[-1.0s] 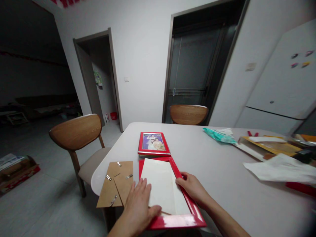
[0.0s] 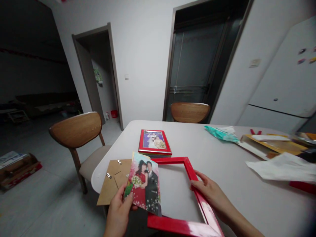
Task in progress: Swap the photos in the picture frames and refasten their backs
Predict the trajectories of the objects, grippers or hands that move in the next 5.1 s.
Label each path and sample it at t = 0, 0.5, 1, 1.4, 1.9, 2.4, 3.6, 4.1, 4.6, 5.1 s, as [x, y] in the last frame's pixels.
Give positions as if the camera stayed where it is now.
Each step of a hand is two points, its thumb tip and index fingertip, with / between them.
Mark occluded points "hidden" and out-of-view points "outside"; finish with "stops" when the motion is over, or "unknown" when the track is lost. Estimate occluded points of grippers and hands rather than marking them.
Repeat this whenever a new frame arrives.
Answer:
large red picture frame: [175, 191] [174, 192] [175, 194] [175, 194] [175, 194] [175, 194] [170, 189] [170, 188] [163, 188] [163, 189]
wedding photo with white backing paper: [145, 184] [149, 189] [148, 187] [161, 185] [170, 183] [174, 189] [169, 187] [169, 185] [162, 185] [162, 186]
left hand: [136, 191]/[133, 182] [138, 199]/[132, 186] [141, 190]/[139, 189] [146, 195]/[148, 191] [155, 196]/[156, 208] [162, 192]/[164, 195] [165, 234]/[167, 202] [163, 221]/[160, 183] [150, 225]/[153, 187] [110, 198]/[114, 183]
right hand: [191, 178]/[189, 170] [189, 181]/[188, 175] [173, 183]/[170, 174] [172, 172]/[165, 164] [180, 168]/[168, 165] [178, 177]/[174, 169] [180, 180]/[177, 171] [185, 182]/[179, 171] [180, 183]/[174, 170] [121, 202]/[126, 183]

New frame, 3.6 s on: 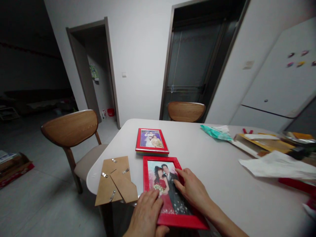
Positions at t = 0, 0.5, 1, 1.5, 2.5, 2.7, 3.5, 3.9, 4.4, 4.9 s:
large red picture frame: [168, 188] [167, 188] [160, 187] [161, 188] [158, 184] stops
brown backing board with stand: [115, 179] [115, 179] [115, 179] [114, 178] [158, 182] stops
wedding photo with white backing paper: [166, 186] [167, 184] [160, 185] [160, 186] hidden hidden hidden hidden hidden hidden
left hand: [162, 234]/[164, 201] [160, 221]/[158, 183] [148, 225]/[151, 187] [106, 198]/[110, 183] [151, 207]/[152, 191] [152, 208]/[151, 191] [155, 223]/[152, 208] [153, 222]/[152, 202] [153, 221]/[152, 205] [152, 222]/[152, 200]
right hand: [177, 179]/[175, 170] [182, 181]/[177, 170] [177, 182]/[171, 169] [118, 203]/[123, 183] [173, 204]/[167, 189] [170, 203]/[165, 187] [172, 180]/[166, 176] [173, 182]/[169, 181] [163, 209]/[156, 207] [162, 201]/[155, 198]

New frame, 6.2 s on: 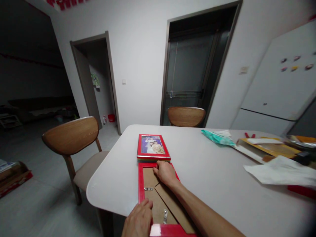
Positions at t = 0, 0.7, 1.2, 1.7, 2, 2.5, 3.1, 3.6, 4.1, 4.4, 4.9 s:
large red picture frame: [162, 196] [182, 188] [203, 180] [214, 175] [207, 172] [210, 172] [210, 172] [211, 173] [226, 204] [249, 189] [225, 185]
brown backing board with stand: [161, 194] hidden hidden hidden hidden hidden hidden hidden hidden [251, 188] [226, 183]
wedding photo with white backing paper: hidden hidden hidden [214, 174] [206, 171] [210, 171] [210, 171] [211, 172] [226, 202] hidden hidden
red frame with purple wedding photo: [153, 145] [153, 145] [153, 145] [153, 145] [153, 145] [154, 145] [156, 153] [155, 154] [154, 154] [155, 154] [151, 149]
right hand: [156, 168]/[158, 170] [186, 171]/[182, 171] [202, 175]/[196, 167] [225, 168]/[221, 162] [221, 164]/[217, 160] [170, 150]/[170, 149] [169, 157]/[164, 153] [194, 196]/[190, 177] outside/[206, 212] [301, 193]/[296, 179] [276, 195]/[267, 189]

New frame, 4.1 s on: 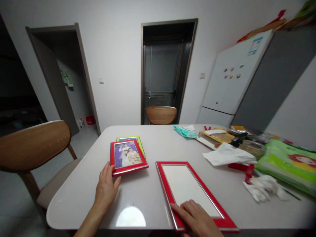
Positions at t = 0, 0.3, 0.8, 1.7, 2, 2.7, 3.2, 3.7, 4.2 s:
large red picture frame: [187, 191] [202, 174] [187, 174] [166, 204] [149, 204] [140, 204] [140, 208] stops
brown backing board with stand: hidden [202, 173] [187, 172] [166, 204] [149, 203] [140, 202] [140, 205] stops
red frame with purple wedding photo: [127, 156] [127, 156] [122, 151] stops
left hand: [117, 175]/[115, 166] [116, 177]/[113, 167] [117, 178]/[115, 168] [134, 188]/[136, 174] [131, 184]/[132, 172] [122, 211]/[120, 186] [119, 213]/[118, 189] [119, 208]/[119, 190] [118, 209]/[118, 188]
right hand: [189, 228]/[172, 203] [229, 171]/[228, 160] [218, 176]/[213, 171] [199, 214]/[194, 201] [178, 220]/[171, 203] [152, 186]/[150, 189] [152, 186]/[149, 188] [120, 200]/[122, 206] [132, 177]/[132, 180]

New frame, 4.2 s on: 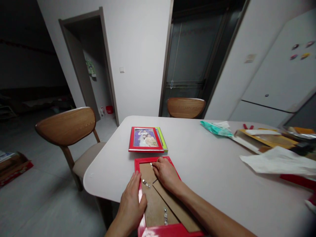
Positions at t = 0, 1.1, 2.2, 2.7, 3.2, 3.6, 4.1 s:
large red picture frame: [162, 196] [159, 194] [167, 194] [166, 193] [167, 194] [169, 194] [172, 193]
brown backing board with stand: [161, 194] [158, 192] [166, 193] [165, 192] [165, 192] [171, 189] [130, 183]
left hand: [141, 191]/[141, 173] [141, 190]/[140, 173] [147, 184]/[146, 171] [146, 184]/[145, 172] [146, 184]/[145, 170] [146, 181]/[144, 170] [119, 174]/[120, 173]
right hand: [154, 165]/[153, 168] [161, 198]/[157, 184] [161, 189]/[158, 182] [157, 173]/[158, 168] [165, 190]/[161, 175] [171, 184]/[164, 176] [178, 175]/[177, 166]

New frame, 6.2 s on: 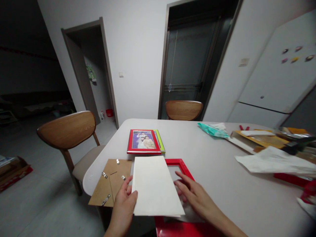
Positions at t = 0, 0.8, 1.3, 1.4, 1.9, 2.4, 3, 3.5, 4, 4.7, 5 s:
large red picture frame: [175, 194] [175, 194] [173, 190] [172, 190] [172, 190] [172, 190] [170, 188] [164, 185] stops
brown backing board with stand: [112, 182] [112, 182] [112, 182] [112, 182] [113, 183] [123, 184] [169, 187] [164, 183] stops
wedding photo with white backing paper: [154, 186] [177, 187] [173, 188] [172, 189] [171, 189] [171, 189] hidden hidden hidden hidden hidden
left hand: [141, 189]/[134, 177] [173, 236]/[167, 197] outside/[168, 208] outside/[167, 210] [111, 212]/[115, 183] [115, 206]/[115, 191] [166, 219]/[166, 204] [164, 229]/[162, 211] [158, 228]/[159, 214] stops
right hand: [179, 180]/[174, 171] [186, 180]/[180, 167] [182, 179]/[180, 173] [181, 180]/[180, 170] [162, 187]/[158, 177] [133, 202]/[127, 182] [192, 209]/[181, 195] [179, 200]/[172, 190] [179, 179]/[176, 181] [179, 177]/[175, 177] [168, 168]/[164, 166]

